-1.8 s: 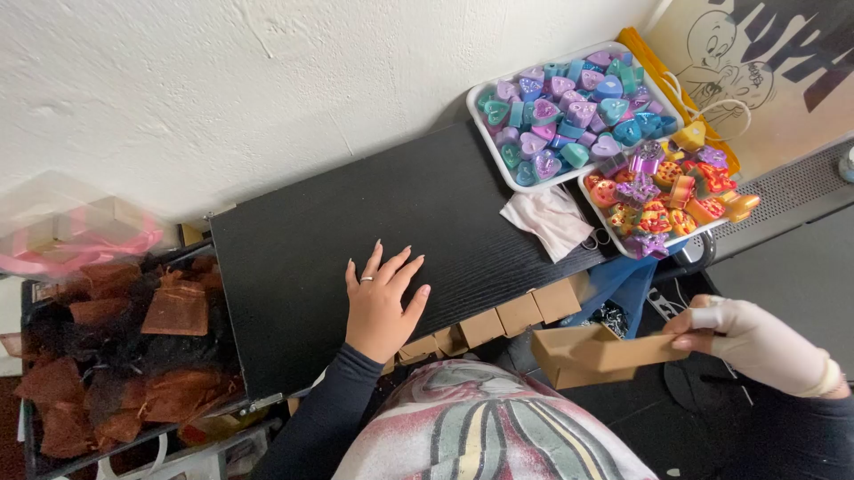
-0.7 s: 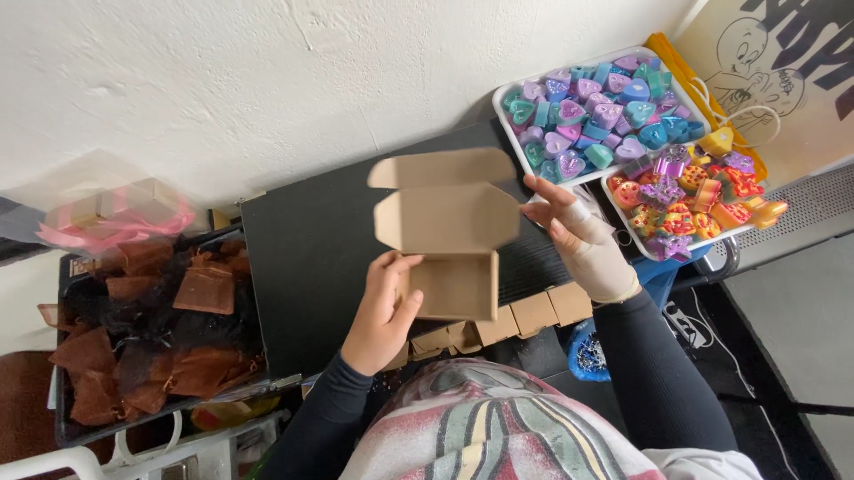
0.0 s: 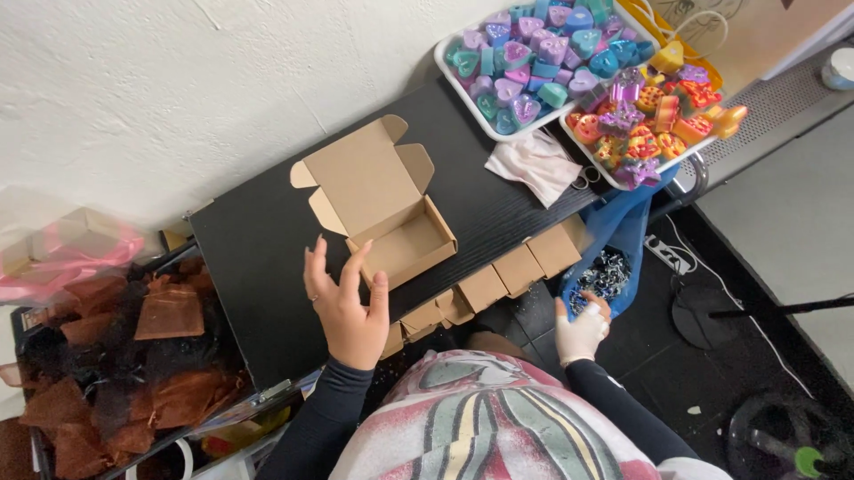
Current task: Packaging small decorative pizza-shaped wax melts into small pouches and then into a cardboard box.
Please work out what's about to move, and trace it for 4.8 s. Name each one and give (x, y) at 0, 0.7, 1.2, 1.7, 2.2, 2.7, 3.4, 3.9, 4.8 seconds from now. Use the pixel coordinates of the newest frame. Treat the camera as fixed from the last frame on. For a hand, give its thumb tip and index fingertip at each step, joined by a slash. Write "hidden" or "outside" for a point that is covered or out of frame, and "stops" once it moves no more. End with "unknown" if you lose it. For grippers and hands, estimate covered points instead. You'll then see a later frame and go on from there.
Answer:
small brown cardboard box: (384, 219) (401, 207) stops
bunch of shredded paper: hidden hidden hidden hidden (604, 310) (597, 310) (606, 290) (610, 292) (596, 290)
blue plastic bag: (607, 260) (646, 265) (669, 276) (663, 291) (645, 293) (633, 280) stops
left hand: (382, 274)/(367, 248) (499, 331)/(507, 330) (580, 331)/(589, 324) (566, 324)/(577, 316) (564, 327)/(582, 311) (592, 338)/(588, 292) (574, 317)/(561, 303) (572, 321)/(561, 315) (569, 326)/(559, 319)
right hand: (559, 303)/(585, 294) (592, 331)/(593, 317) (586, 352)/(579, 346) (595, 349)/(593, 345) (617, 317)/(633, 295) (603, 322)/(611, 302) (650, 263)/(632, 259) (642, 261)/(638, 250) (612, 282)/(609, 273)

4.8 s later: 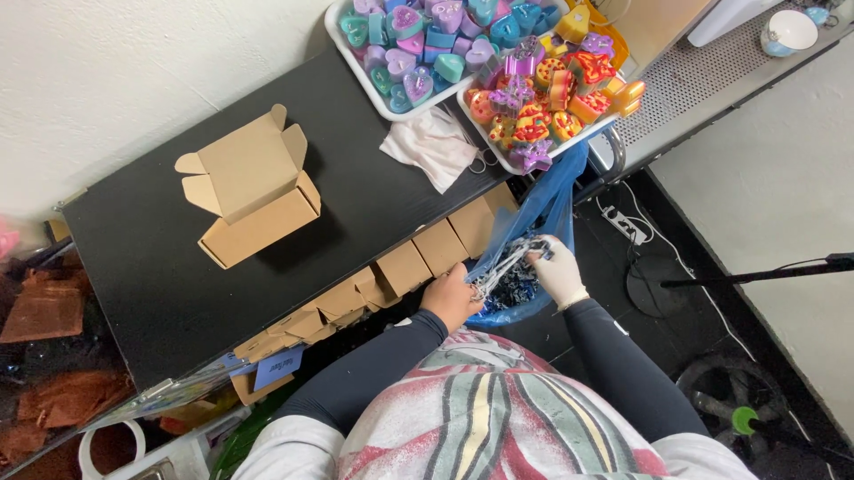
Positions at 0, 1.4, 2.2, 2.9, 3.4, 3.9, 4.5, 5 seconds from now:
bunch of shredded paper: (511, 265) (499, 283) (527, 292) (317, 316) (263, 290) (247, 291) (236, 258) (238, 279)
blue plastic bag: (527, 253) (520, 257) (511, 251) (407, 214) stops
left hand: (481, 305)/(473, 298) (481, 303)/(478, 270) (459, 292)/(466, 274) (280, 271)/(338, 243) (215, 271)/(255, 249) (187, 255)/(227, 185) (130, 243)/(183, 178) (179, 237)/(243, 180)
right hand: (529, 255)/(527, 246) (500, 278)/(501, 276) (561, 286)/(514, 267) (316, 325)/(292, 278) (297, 348)/(263, 300) (268, 307)/(236, 279) (278, 316)/(233, 303) (259, 291)/(209, 262)

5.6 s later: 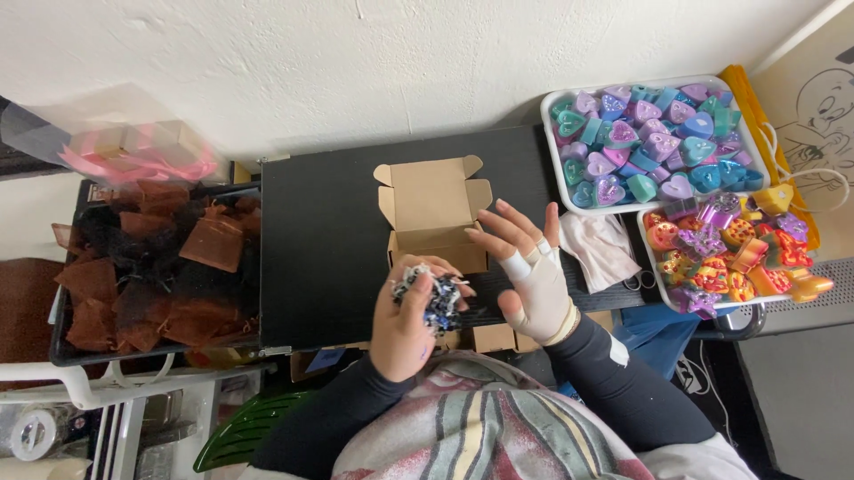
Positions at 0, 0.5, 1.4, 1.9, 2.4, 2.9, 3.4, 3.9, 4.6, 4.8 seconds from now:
small brown cardboard box: (435, 224) (448, 249) (455, 259) stops
bunch of shredded paper: (432, 296) (465, 293) (459, 297) (460, 295) (457, 294) (461, 295) (465, 298) (466, 295) (461, 292) (449, 296)
left hand: (428, 276)/(441, 274) (483, 310)/(484, 255) (450, 355)/(418, 327) (464, 356)/(445, 309) (457, 357)/(444, 308) (449, 346)/(431, 314) (462, 345)/(455, 320) (464, 345)/(455, 321) (454, 343)/(441, 317) (451, 339)/(429, 325)
right hand: (490, 297)/(472, 232) (482, 329)/(487, 321) (489, 364)/(489, 299) (469, 359)/(469, 288) (468, 371)/(457, 302) (498, 362)/(486, 299) (485, 365)/(483, 314) (486, 355)/(483, 314) (478, 340)/(484, 298) (457, 359)/(460, 299)

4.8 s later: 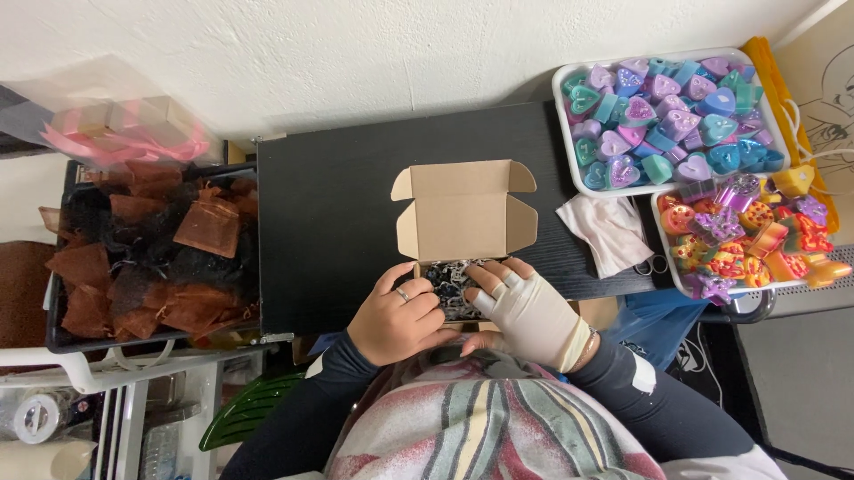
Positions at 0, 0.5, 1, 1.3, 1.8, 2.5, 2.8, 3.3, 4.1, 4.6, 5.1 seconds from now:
small brown cardboard box: (463, 249) (462, 247) (463, 241) (466, 243) (490, 231) (497, 219) stops
bunch of shredded paper: (454, 287) (457, 282) (463, 278) (467, 280) (505, 256) stops
white wiping cloth: (604, 232) (604, 232) (604, 232) (604, 232) (611, 224) (739, 324) hidden hidden (540, 272) (531, 290) (562, 294)
pizza-slice wax melt: hidden hidden hidden hidden hidden hidden (763, 289) (639, 293) (528, 318) (508, 302) (507, 302)
left hand: (456, 332)/(434, 318) (465, 340)/(445, 302) (472, 340)/(448, 294) (461, 320)/(433, 314) (482, 307)/(487, 277) (497, 308)/(491, 268) (497, 297)/(486, 260) (512, 315)/(515, 300) (513, 331)/(521, 263) (506, 328)/(484, 245) (503, 323)/(494, 276)
right hand: (463, 354)/(466, 292) (467, 350)/(472, 291) (479, 335)/(487, 294) (496, 324)/(508, 299) (578, 264)/(589, 227) (697, 285)/(727, 275) (702, 279)/(769, 294) (611, 303)/(676, 290) (561, 289)/(561, 271) (535, 311)/(538, 300) (572, 284)/(581, 269)

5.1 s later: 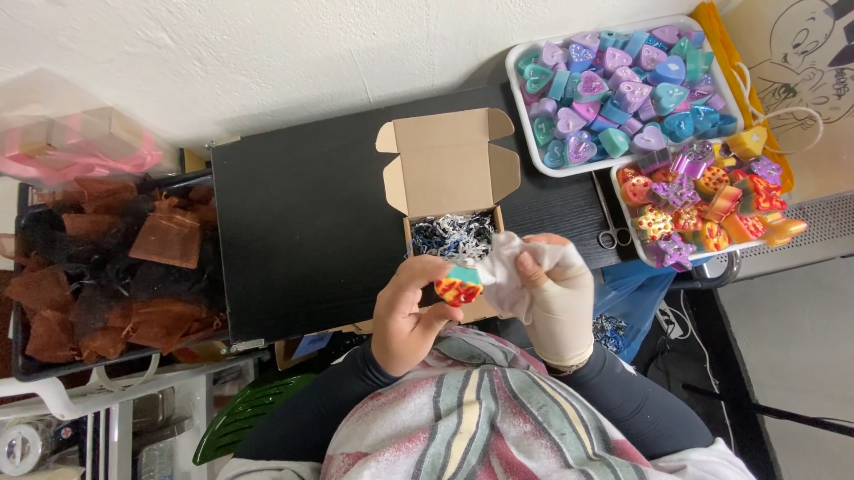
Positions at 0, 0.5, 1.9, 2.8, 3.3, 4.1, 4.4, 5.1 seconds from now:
white wiping cloth: (515, 272) (489, 329) (498, 293) (497, 293) (502, 292) (501, 314) (495, 312) (508, 284)
pizza-slice wax melt: (458, 285) (476, 295) (442, 273) (450, 276) (458, 289) (460, 309) (459, 304) (460, 291)
left hand: (455, 307)/(443, 260) (486, 329)/(469, 274) (440, 293)/(437, 254) (447, 291)/(449, 274) (460, 321)/(443, 242) (474, 348)/(469, 286) (472, 343)/(468, 280) (469, 325)/(468, 271)
right hand: (527, 261)/(536, 245) (500, 301)/(464, 286) (486, 314)/(488, 289) (466, 312)/(480, 263) (485, 292)/(485, 274) (472, 325)/(505, 308) (506, 307)/(503, 291) (516, 274)/(524, 250)

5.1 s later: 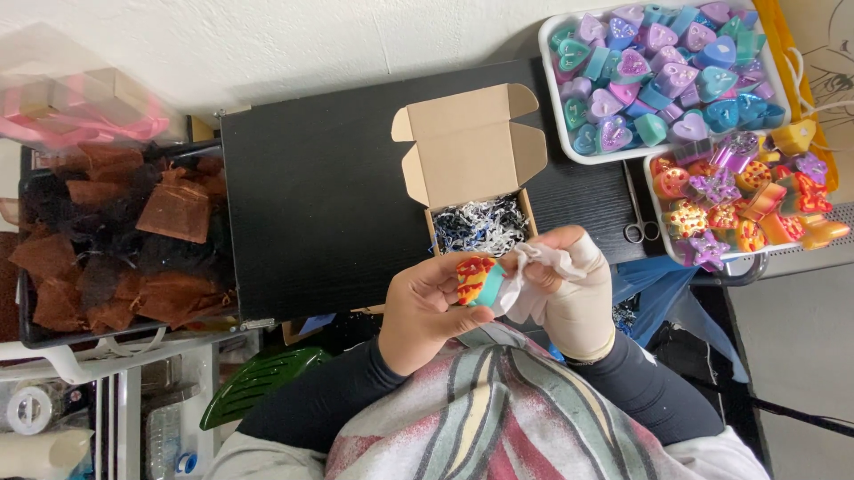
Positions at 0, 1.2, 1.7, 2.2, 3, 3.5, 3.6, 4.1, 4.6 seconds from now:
white wiping cloth: (530, 277) (615, 217) (618, 210) (609, 222) (646, 231) (627, 271) (596, 285) (532, 294) (567, 282)
left hand: (487, 319)/(487, 260) (483, 306)/(479, 247) (480, 310)/(476, 251) (480, 307)/(474, 248) (483, 308)/(479, 252) (493, 310)/(486, 251) (493, 311)/(489, 254) stops
right hand: (538, 267)/(547, 241) (592, 216)/(615, 204) (617, 206)/(622, 195) (596, 217)/(603, 183) (664, 204)/(655, 188) (618, 279)/(622, 253) (569, 291)/(592, 273) (505, 291)/(529, 288) (563, 263)/(576, 261)

